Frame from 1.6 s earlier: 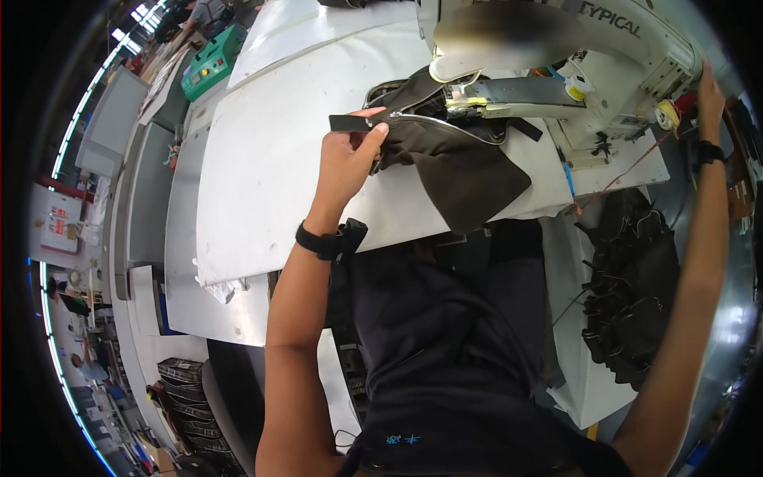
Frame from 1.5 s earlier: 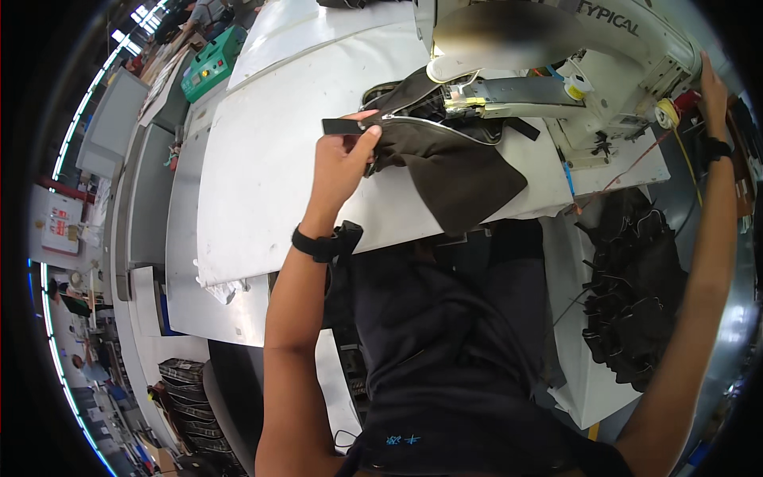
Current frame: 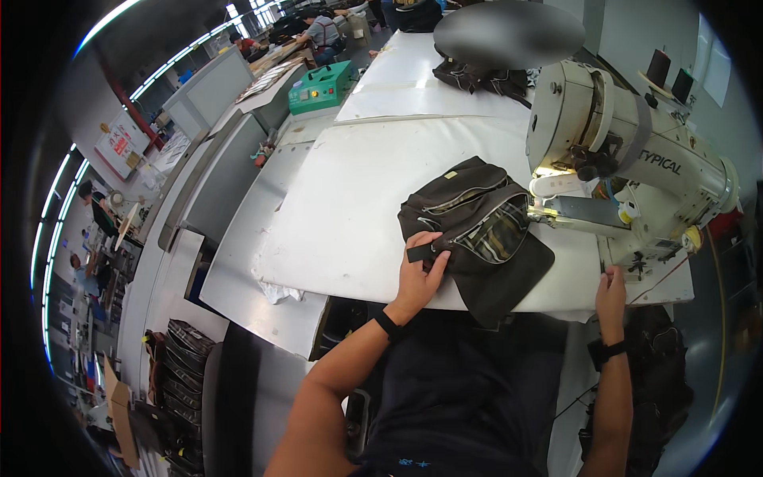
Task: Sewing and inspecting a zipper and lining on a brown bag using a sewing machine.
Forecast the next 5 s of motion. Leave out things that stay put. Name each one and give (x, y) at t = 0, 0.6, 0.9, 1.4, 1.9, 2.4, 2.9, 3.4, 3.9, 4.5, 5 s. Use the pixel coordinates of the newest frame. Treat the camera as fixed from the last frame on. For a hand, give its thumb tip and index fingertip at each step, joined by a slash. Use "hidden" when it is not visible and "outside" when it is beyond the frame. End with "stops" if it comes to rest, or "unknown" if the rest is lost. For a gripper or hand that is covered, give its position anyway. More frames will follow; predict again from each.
brown zippered bag with plaid lining: (475, 233) (477, 231) (468, 227) (468, 222) (478, 233) (482, 234) (474, 234) (475, 232) (477, 229) (427, 265) (395, 297)
blue thread snips: (603, 270) (578, 281) (482, 245) (473, 232) (580, 300) (606, 279) (602, 270) (603, 286) stops
left hand: (446, 254)/(438, 235) (444, 253)/(437, 235) (445, 255)/(436, 236) (446, 255)/(439, 237) (441, 250)/(435, 235) (435, 246)/(431, 234) (444, 251)/(438, 239) (443, 244)/(437, 237) (437, 241)/(431, 234) (367, 251)/(374, 241) (343, 240)/(325, 218)
right hand: (604, 275)/(608, 270) (579, 289)/(582, 276) (493, 261)/(495, 248) (482, 254)/(482, 246) (576, 303)/(584, 290) (601, 281)/(608, 272) (604, 279)/(605, 272) (603, 306)/(610, 293) (560, 324)/(566, 309) (465, 265)/(460, 237) (408, 249)/(410, 241)

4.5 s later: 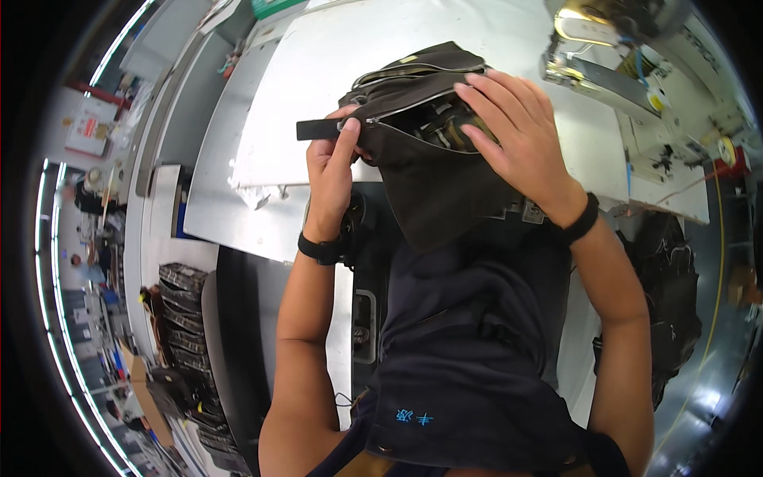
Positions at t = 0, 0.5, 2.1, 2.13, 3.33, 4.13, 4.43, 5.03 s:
brown zippered bag with plaid lining: (427, 129) (390, 169) (467, 156) (467, 157) (431, 108) (427, 100) (404, 107) (419, 126)
left hand: (349, 120)/(357, 109) (315, 106)/(292, 87) (407, 105)/(410, 98) (410, 107)/(412, 99) outside/(377, 50) outside/(362, 12) outside/(382, 18) (380, 59)/(379, 70)
right hand: (475, 127)/(467, 89) (400, 105)/(401, 94) (504, 118)/(504, 114) (512, 128)/(511, 123) (457, 81)/(457, 66) (469, 87)/(482, 81) (467, 102)/(477, 101) (473, 164)/(481, 111)

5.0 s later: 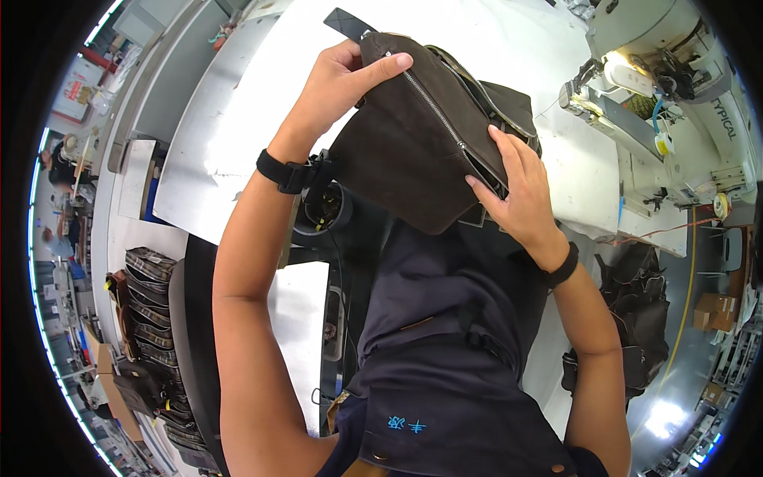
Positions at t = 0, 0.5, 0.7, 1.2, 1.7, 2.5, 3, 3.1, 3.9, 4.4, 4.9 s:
brown zippered bag with plaid lining: (429, 134) (428, 130) (428, 134) (433, 136) (437, 131) (446, 125) (457, 146) (457, 146) (450, 121) (419, 109) (407, 110)
left hand: (402, 54)/(395, 66) (352, 29)/(380, 67) (354, 36)/(381, 67) (350, 101)/(345, 82) (437, 166)/(452, 152) (365, 102)/(396, 40) (394, 125)/(385, 83) (416, 99)/(424, 53) (412, 128)/(442, 84) (437, 168)/(448, 145) (419, 168)/(434, 151)
right hand: (477, 180)/(496, 128) (483, 173)/(487, 137) (482, 177)/(489, 139) (480, 186)/(487, 149) (484, 181)/(487, 150) (494, 174)/(497, 150) (501, 237)/(512, 236) (472, 261)/(473, 254) (505, 105)/(497, 110) (475, 117)/(469, 123) (446, 125)/(440, 106)

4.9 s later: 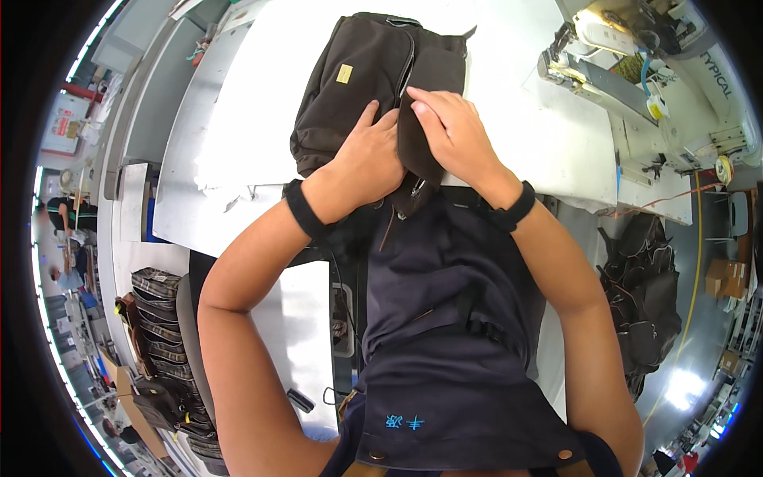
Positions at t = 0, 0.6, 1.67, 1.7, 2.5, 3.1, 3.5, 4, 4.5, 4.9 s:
brown zippered bag with plaid lining: (379, 101) (381, 102) (372, 99) (371, 99) (368, 102) (363, 101) (364, 124) stops
left hand: (401, 158)/(414, 138) (357, 113)/(331, 71) (345, 106)/(331, 85) (345, 103)/(322, 78) (256, 158)/(273, 176) (356, 178)/(369, 189) (367, 208)/(376, 226) (380, 152)/(375, 130) (401, 156)/(398, 128) (388, 178)/(386, 146)
right hand: (421, 111)/(413, 92) (405, 140)/(397, 112) (404, 114)/(404, 87) (407, 113)/(406, 85) (466, 129)/(465, 99) (408, 139)/(411, 106) (385, 105)/(385, 99) (407, 97)/(416, 94) (410, 83)/(405, 87) (390, 96)/(388, 91)

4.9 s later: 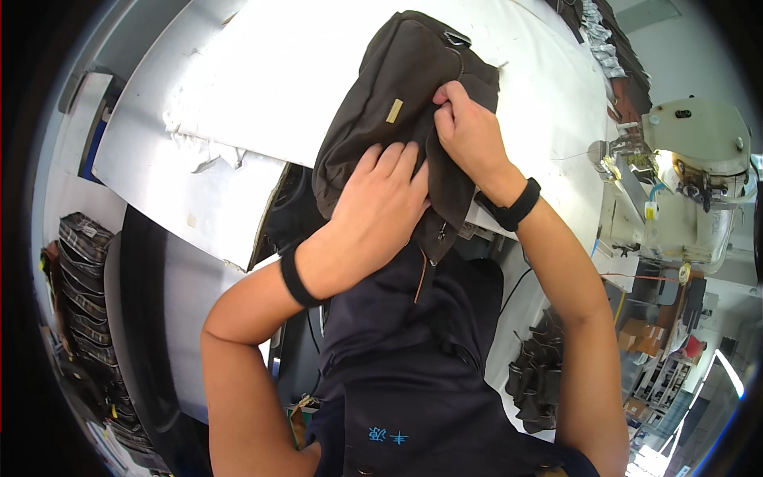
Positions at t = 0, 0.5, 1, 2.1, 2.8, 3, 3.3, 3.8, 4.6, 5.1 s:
brown zippered bag with plaid lining: (408, 125) (410, 121) (396, 132) (345, 106) (358, 137) (352, 140) (368, 184) (438, 305) (427, 231) (432, 257)
left hand: (417, 196)/(429, 162) (369, 182)/(394, 160) (364, 267)/(370, 251) (292, 188)/(299, 175) (289, 26)/(301, 50) (248, 38)/(279, 50) (235, 102)/(258, 95) (374, 349)/(400, 324) (362, 171)/(368, 169) (392, 162)/(383, 170)
right hand: (443, 107)/(442, 100) (438, 195)/(433, 152) (478, 125)/(460, 122) (434, 148)/(416, 125) (482, 171)/(469, 126) (508, 175)/(503, 134) (546, 196)/(539, 166) (519, 299)/(519, 284) (454, 267)/(455, 235) (504, 234)/(498, 225)

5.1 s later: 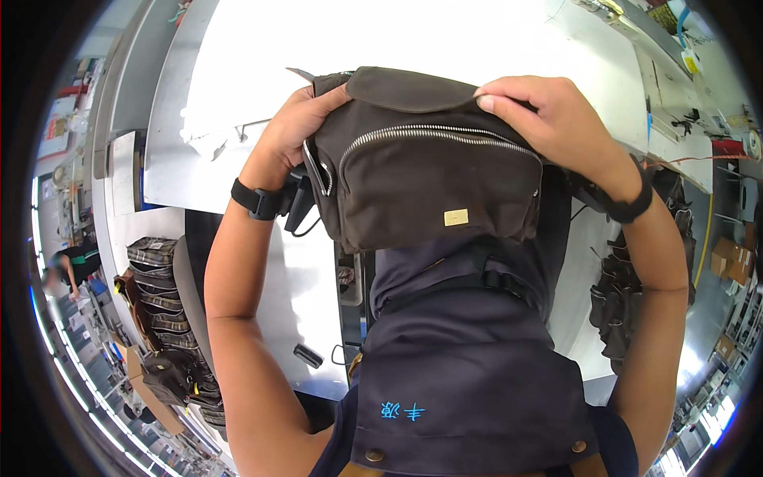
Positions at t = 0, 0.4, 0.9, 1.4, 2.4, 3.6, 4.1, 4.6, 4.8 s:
brown zippered bag with plaid lining: (429, 157) (401, 96) (415, 98) (413, 95) (431, 80) (424, 125) (426, 127) (431, 146) (430, 141)
left hand: (355, 81)/(364, 93) (320, 7)/(309, 4) (422, 121)/(431, 65) (419, 129)/(426, 73) (373, 52)/(366, 27) (334, 117)/(340, 110) (323, 94)/(334, 95) (342, 121)/(334, 118) (333, 133)/(331, 118)
right hand: (491, 105)/(488, 100) (479, 39)/(471, 34) (447, 42)/(449, 43) (471, 13)/(464, 18) outside (495, 37)/(489, 13) (532, 129)/(532, 103) (510, 150)/(509, 121) (509, 147)/(509, 124)

